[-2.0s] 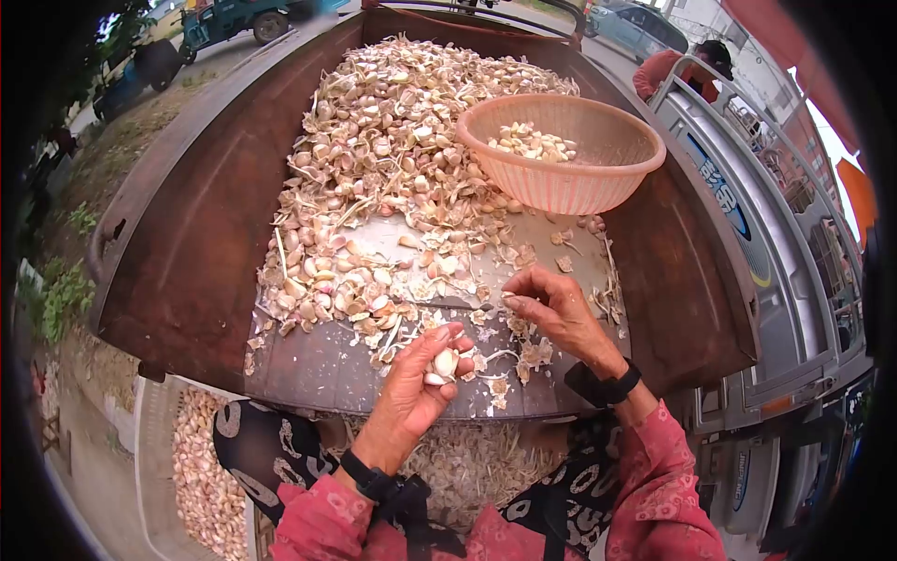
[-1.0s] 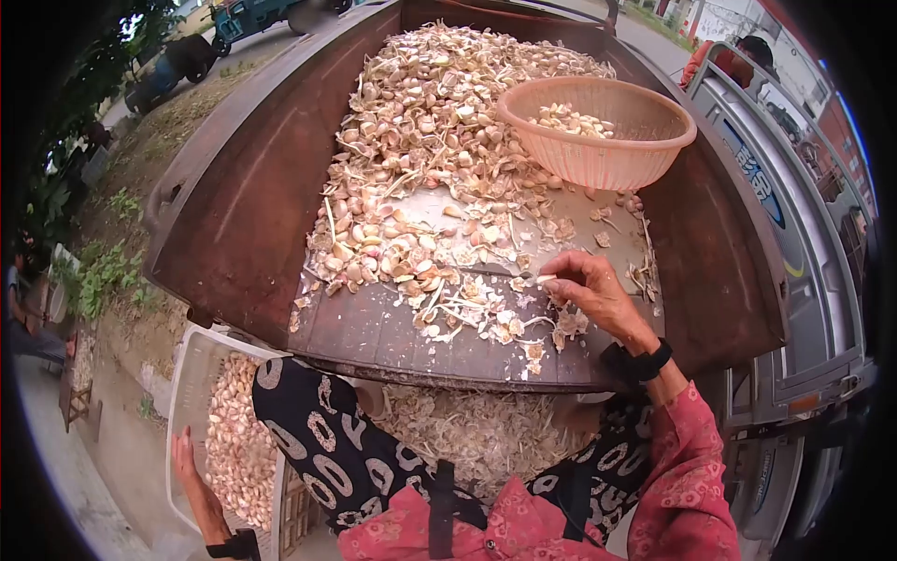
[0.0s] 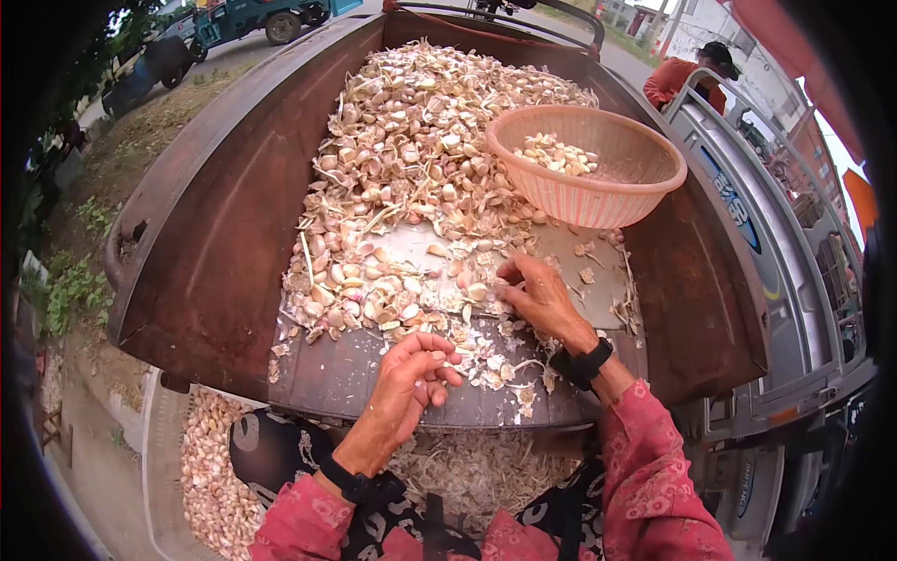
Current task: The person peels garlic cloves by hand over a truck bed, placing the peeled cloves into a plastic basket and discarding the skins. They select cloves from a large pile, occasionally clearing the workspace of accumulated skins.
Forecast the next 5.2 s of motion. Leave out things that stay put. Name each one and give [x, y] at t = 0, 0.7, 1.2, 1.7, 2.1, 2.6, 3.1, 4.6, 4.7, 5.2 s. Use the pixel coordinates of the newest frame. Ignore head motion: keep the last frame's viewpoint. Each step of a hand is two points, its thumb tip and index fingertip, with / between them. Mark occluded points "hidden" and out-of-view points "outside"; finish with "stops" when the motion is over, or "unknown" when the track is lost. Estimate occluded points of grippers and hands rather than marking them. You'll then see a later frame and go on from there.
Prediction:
handful of garlic cloves: [436, 359] [450, 376] [446, 372] [441, 369] [423, 363] [426, 367] [421, 364] hidden hidden [338, 512]
pale garlic clove: hidden [484, 291] [484, 291] [484, 291] [486, 305] [509, 359] [578, 541] hidden hidden hidden
left hand: [439, 352]/[445, 348] [447, 355]/[468, 362] [470, 373]/[465, 381] [440, 349]/[458, 346] [419, 341]/[439, 340] [420, 345]/[440, 346] [415, 345]/[433, 343] outside outside [308, 520]/[373, 498]
right hand: [500, 289]/[506, 284] [472, 343]/[464, 328] [470, 366]/[476, 363] [500, 289]/[505, 275] [492, 310]/[495, 299] outside [579, 511]/[594, 508] [465, 287]/[470, 277] [460, 268]/[460, 265] [447, 267]/[450, 276]

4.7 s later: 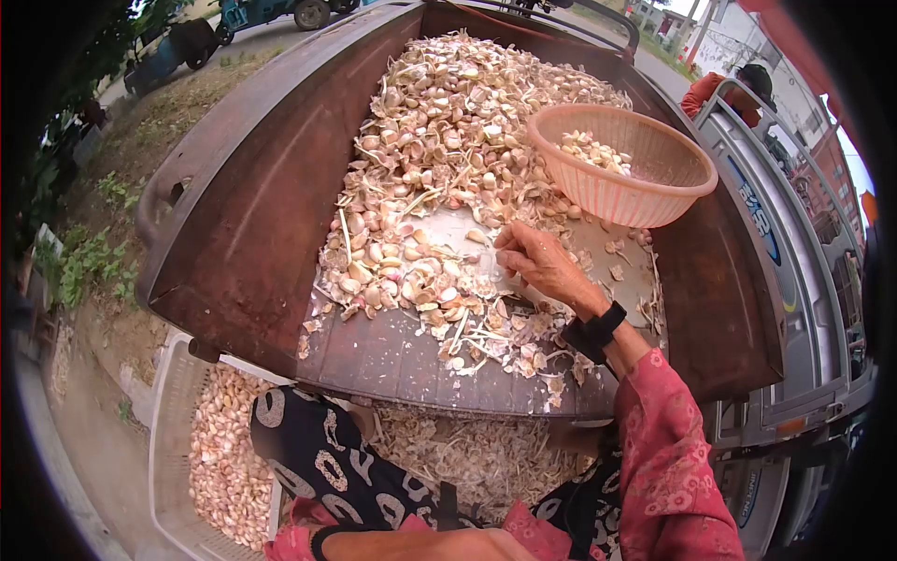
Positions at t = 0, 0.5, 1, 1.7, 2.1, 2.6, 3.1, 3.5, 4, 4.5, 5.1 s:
handful of garlic cloves: hidden [425, 483] [394, 327] [409, 336] [408, 336] [443, 350] [445, 366] [443, 360] [442, 353] [441, 346] [429, 346]
left hand: outside [396, 492]/[458, 467] [387, 308]/[401, 301] [406, 313]/[420, 311] [401, 313]/[415, 311] [433, 315]/[455, 317] [453, 326]/[466, 328] outside outside [435, 316]/[453, 314] [411, 308]/[441, 310]
right hand: [502, 254]/[501, 252] [488, 253]/[490, 262] [473, 236]/[480, 229] outside outside [467, 352]/[446, 316] [481, 301]/[465, 283] [509, 259]/[505, 253] [503, 261]/[509, 255] [504, 300]/[507, 288] [480, 314]/[477, 306]

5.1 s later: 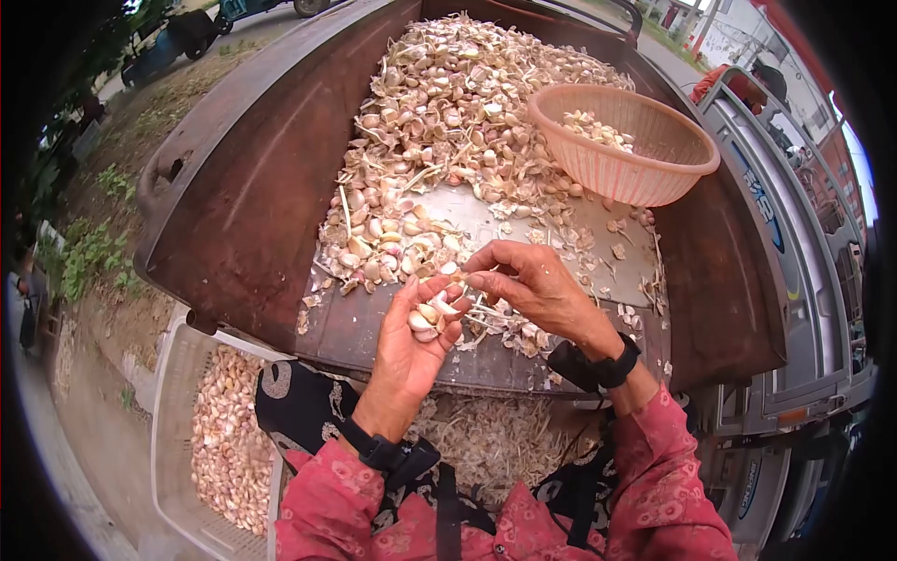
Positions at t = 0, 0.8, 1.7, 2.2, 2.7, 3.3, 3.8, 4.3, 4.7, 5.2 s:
handful of garlic cloves: [428, 318] [405, 320] [396, 317] [390, 320] [396, 327] [438, 369] [439, 376] hidden hidden hidden
papery garlic clove: hidden hidden hidden hidden [471, 349] [452, 335] hidden hidden hidden hidden
white garlic clove: hidden hidden [455, 239] [455, 239] [455, 239] [455, 239] [455, 239] [455, 239] [459, 254] [474, 312]
left hand: [410, 280]/[440, 282] [391, 281]/[416, 283] [385, 285]/[403, 281] [382, 293]/[398, 281] [390, 299]/[404, 288] [456, 332]/[470, 325] [446, 335]/[458, 339] [217, 450]/[189, 429] [299, 393]/[299, 367] [481, 311]/[478, 315]
right hand: [479, 285]/[476, 277] [463, 292]/[466, 279] [484, 259]/[482, 251] [451, 302]/[457, 287] [475, 364]/[472, 329] [472, 341]/[464, 320] [461, 338]/[455, 326] [469, 236]/[472, 222] [466, 252]/[477, 246] [490, 312]/[497, 305]

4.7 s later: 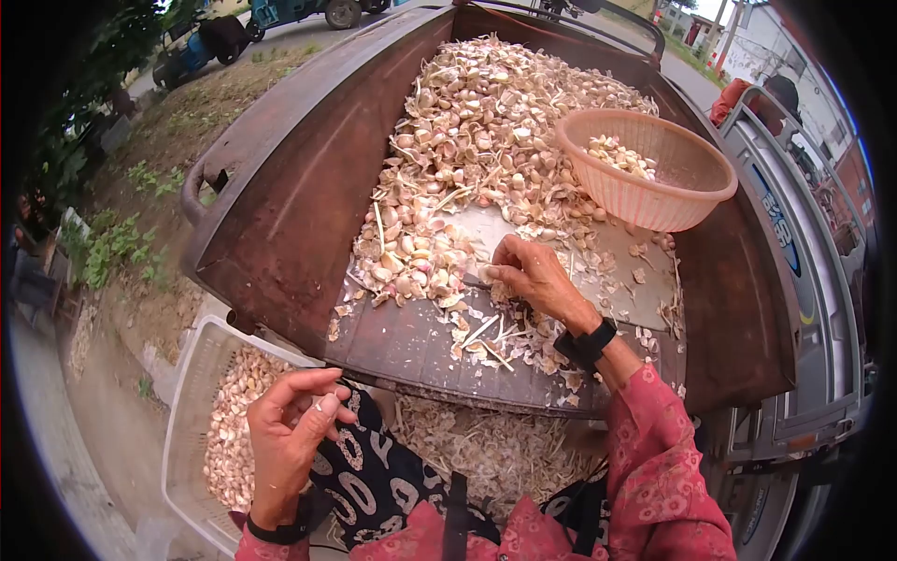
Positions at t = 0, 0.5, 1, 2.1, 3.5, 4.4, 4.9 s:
white garlic clove: [486, 273] [498, 329] [495, 327] hidden hidden hidden hidden
handful of garlic cloves: hidden hidden hidden hidden [461, 314] [410, 313] [421, 302]
left hand: [331, 393]/[331, 371] [504, 328]/[501, 332] [498, 328]/[502, 322] [415, 290]/[427, 283] [477, 317]/[476, 297] [411, 292]/[413, 279] [399, 282]/[427, 271]
right hand: [493, 273]/[504, 267] [513, 330]/[520, 323] [524, 331]/[518, 321] [466, 242]/[468, 232] [493, 308]/[491, 319] [449, 232]/[459, 229] [436, 224]/[431, 214]

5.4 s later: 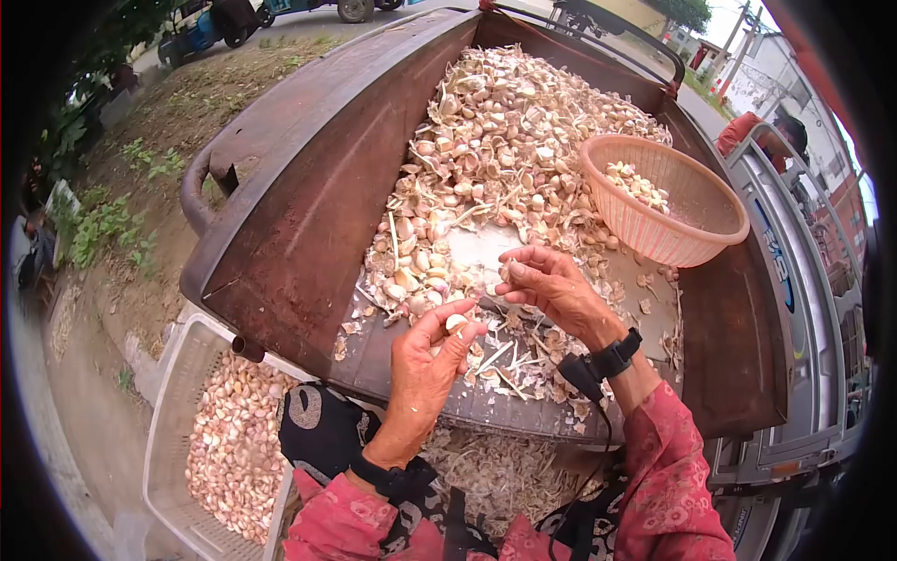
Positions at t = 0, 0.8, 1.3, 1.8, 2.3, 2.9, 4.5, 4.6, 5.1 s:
handful of garlic cloves: [457, 325] [477, 424] outside [393, 334] [433, 343] hidden hidden hidden [436, 391]
plump garlic clove: [507, 273] [534, 346] [661, 231] hidden hidden hidden hidden hidden hidden
small garlic clove: hidden hidden hidden hidden [508, 293] [552, 312] hidden hidden hidden
left hand: [477, 325]/[472, 303] outside outside/[533, 525] [387, 295]/[401, 306] [440, 307]/[447, 312] [527, 385]/[528, 392] outside outside [431, 403]/[450, 365]
right hand: [518, 263]/[504, 261] [547, 350]/[522, 330] [666, 244]/[662, 214] [470, 279]/[472, 269] [509, 297]/[503, 292] [557, 318]/[548, 304] [437, 271]/[444, 270] [437, 274]/[446, 271] [497, 290]/[488, 301]

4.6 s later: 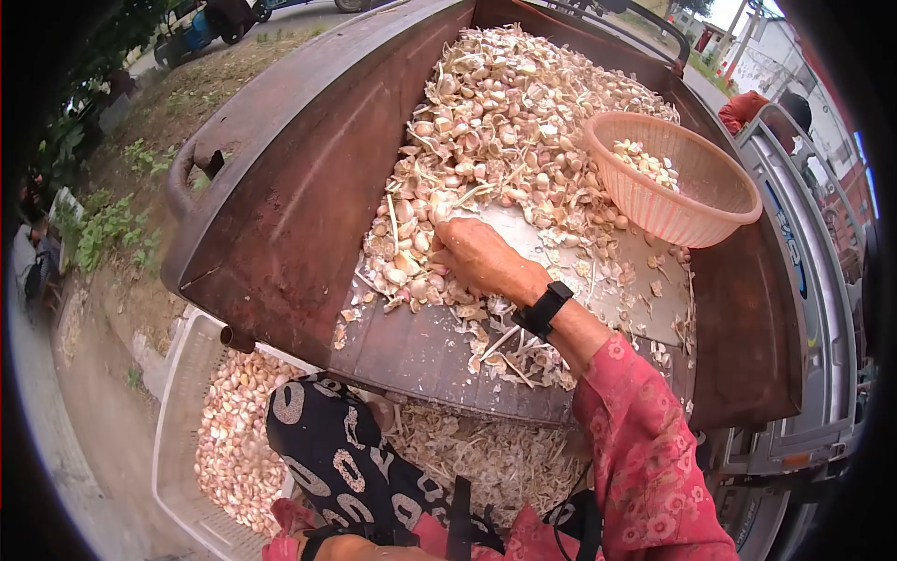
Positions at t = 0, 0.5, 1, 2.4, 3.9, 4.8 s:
handful of garlic cloves: hidden [424, 382] [413, 279] hidden [466, 338] hidden
small garlic clove: hidden [491, 280] hidden [531, 327] hidden hidden
left hand: outside [417, 396]/[441, 353] [443, 263]/[445, 282] [473, 341]/[466, 330] [471, 329]/[473, 326] outside
right hand: [439, 257]/[448, 253] [499, 271]/[489, 284] outside [529, 334]/[532, 332] [638, 188]/[640, 171] [511, 286]/[502, 282]

